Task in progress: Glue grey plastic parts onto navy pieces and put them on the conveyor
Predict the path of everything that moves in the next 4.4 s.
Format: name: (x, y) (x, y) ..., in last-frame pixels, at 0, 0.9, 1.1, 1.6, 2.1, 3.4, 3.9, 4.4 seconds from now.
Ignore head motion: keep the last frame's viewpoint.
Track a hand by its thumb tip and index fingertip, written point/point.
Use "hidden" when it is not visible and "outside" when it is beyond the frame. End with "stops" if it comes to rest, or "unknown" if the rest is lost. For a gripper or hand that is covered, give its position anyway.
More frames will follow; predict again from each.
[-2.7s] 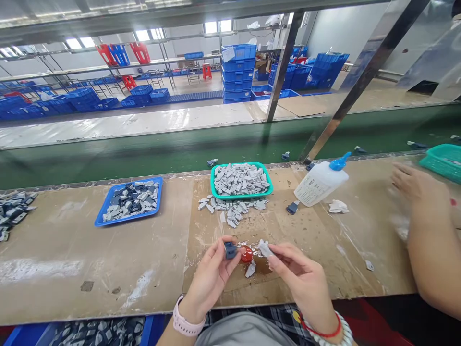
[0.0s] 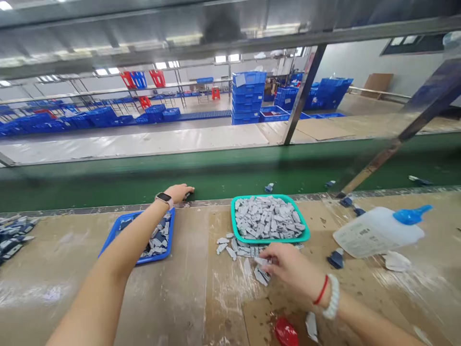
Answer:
navy plastic piece: (188, 195) outside outside outside (279, 342) hidden hidden hidden
small grey plastic part: (261, 261) outside outside outside outside hidden hidden hidden
small grey plastic part: hidden hidden hidden hidden hidden (250, 277) (328, 301) outside
left hand: (193, 193)/(192, 192) outside outside outside outside/(290, 339) unknown
right hand: (266, 270)/(262, 269) outside outside outside outside (257, 287)/(257, 290) (340, 309)/(329, 299) outside

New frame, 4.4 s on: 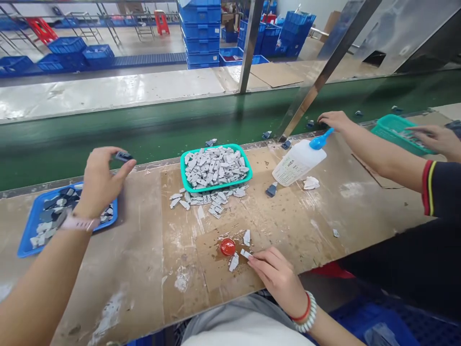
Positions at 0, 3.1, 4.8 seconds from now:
left hand: (128, 160)/(121, 153) (98, 266)/(114, 256) unknown
right hand: (256, 263)/(248, 263) (253, 268)/(241, 266) (168, 216)/(170, 215)

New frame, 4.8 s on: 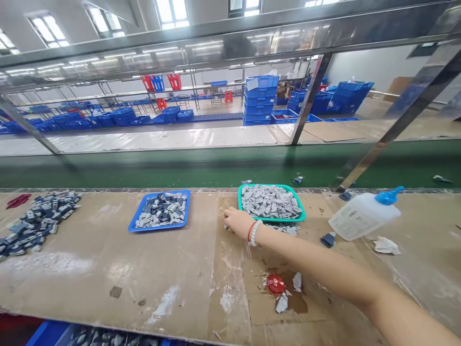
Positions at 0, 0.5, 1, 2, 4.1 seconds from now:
navy plastic piece: hidden hidden (226, 172) (278, 278) hidden
small grey plastic part: hidden (233, 229) (301, 266) (294, 280) hidden
right hand: (228, 226)/(229, 226) (236, 230)/(235, 231) (313, 276)/(300, 269) (311, 290)/(299, 284) (309, 296)/(297, 290)

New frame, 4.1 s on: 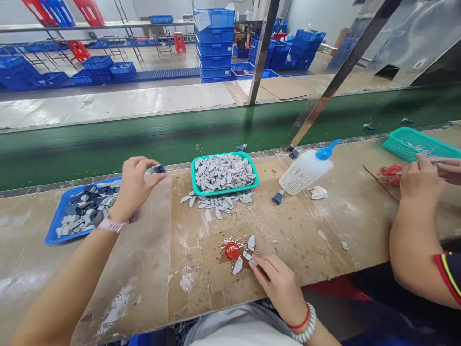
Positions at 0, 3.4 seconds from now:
left hand: (166, 173)/(159, 166) (145, 269)/(138, 258)

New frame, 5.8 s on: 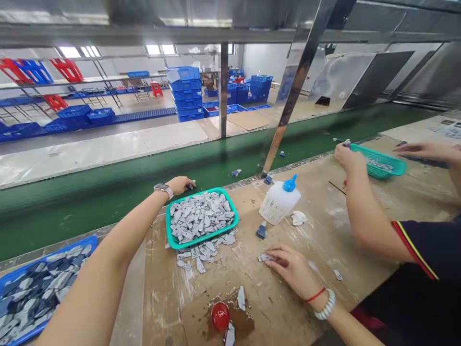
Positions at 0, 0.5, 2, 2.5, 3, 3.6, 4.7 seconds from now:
navy plastic piece: (191, 185) (129, 232) outside hidden hidden hidden hidden
small grey plastic part: (264, 258) (255, 310) outside hidden hidden hidden hidden
navy plastic piece: hidden hidden hidden hidden hidden (175, 195) outside
small grey plastic part: hidden hidden hidden hidden hidden (249, 313) outside
left hand: (198, 173)/(197, 174) (122, 249)/(127, 240) outside unknown
right hand: (269, 257)/(264, 257) (266, 312)/(252, 304) outside (160, 293)/(174, 295) (170, 288)/(165, 303) (261, 316)/(255, 317) outside

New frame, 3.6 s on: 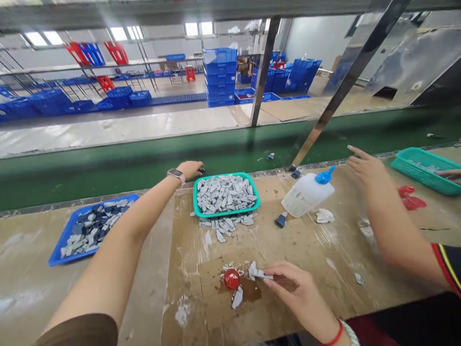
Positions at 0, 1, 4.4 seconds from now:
navy plastic piece: (201, 170) (209, 308) hidden
small grey plastic part: (259, 274) (262, 298) hidden
left hand: (205, 173)/(203, 169) (219, 315)/(221, 297) (161, 291)/(170, 277)
right hand: (270, 279)/(265, 279) (271, 306)/(263, 300) (255, 301)/(249, 295)

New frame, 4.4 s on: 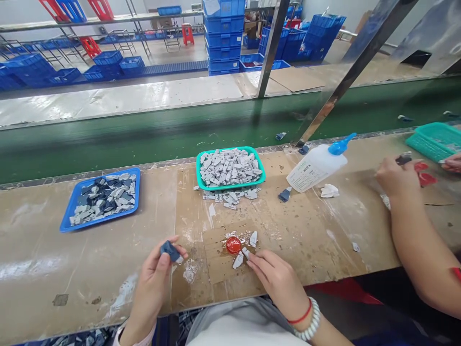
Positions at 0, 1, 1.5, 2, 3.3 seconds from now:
navy plastic piece: (171, 252) (231, 256) hidden hidden hidden
small grey plastic part: (246, 253) (236, 256) hidden hidden hidden
small grey plastic part: hidden hidden hidden (230, 206) (251, 255)
left hand: (166, 253)/(174, 241) (237, 251)/(243, 259) unknown
right hand: (255, 262)/(250, 256) (253, 271)/(238, 272) (226, 206)/(227, 209) (237, 207)/(232, 210) (259, 266)/(249, 262)

